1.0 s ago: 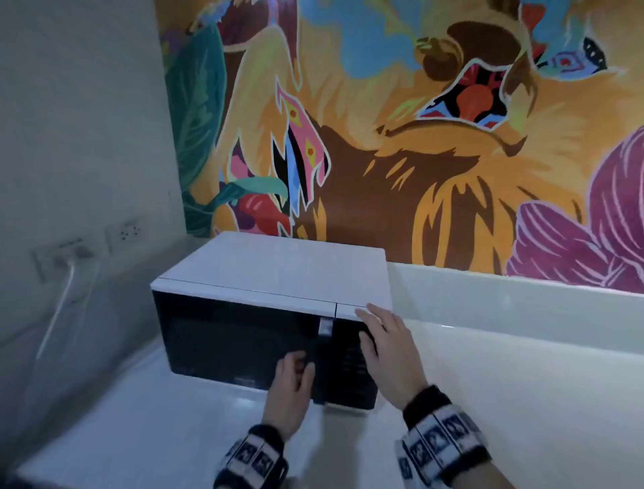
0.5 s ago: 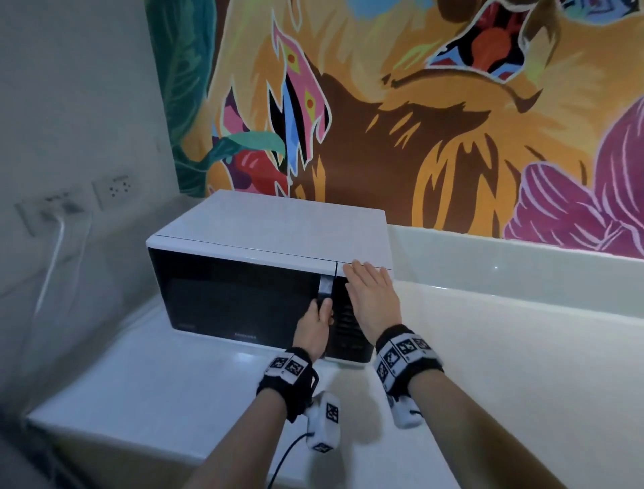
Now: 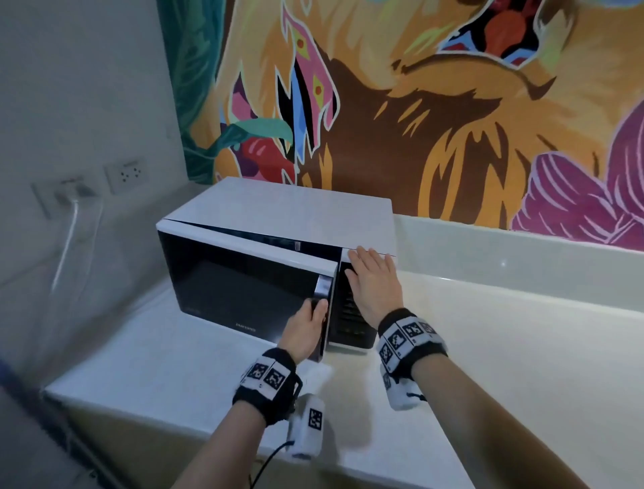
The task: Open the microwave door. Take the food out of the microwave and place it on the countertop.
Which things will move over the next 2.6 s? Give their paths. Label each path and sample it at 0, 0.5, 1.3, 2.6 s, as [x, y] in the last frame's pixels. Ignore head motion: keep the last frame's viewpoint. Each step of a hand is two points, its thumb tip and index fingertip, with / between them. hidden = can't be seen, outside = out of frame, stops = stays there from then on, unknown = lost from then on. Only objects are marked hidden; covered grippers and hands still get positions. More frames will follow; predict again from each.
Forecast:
black microwave door with white edge: [247, 289] [245, 303] [107, 362] [107, 362]
lidded plastic food container: hidden hidden [272, 269] [339, 360]
left hand: [325, 300]/[326, 312] [337, 295]/[319, 276] [269, 325]/[259, 306] [335, 358]/[302, 326]
right hand: [350, 268]/[350, 251] [342, 335]/[331, 324] [287, 302]/[282, 296] [369, 371]/[371, 361]

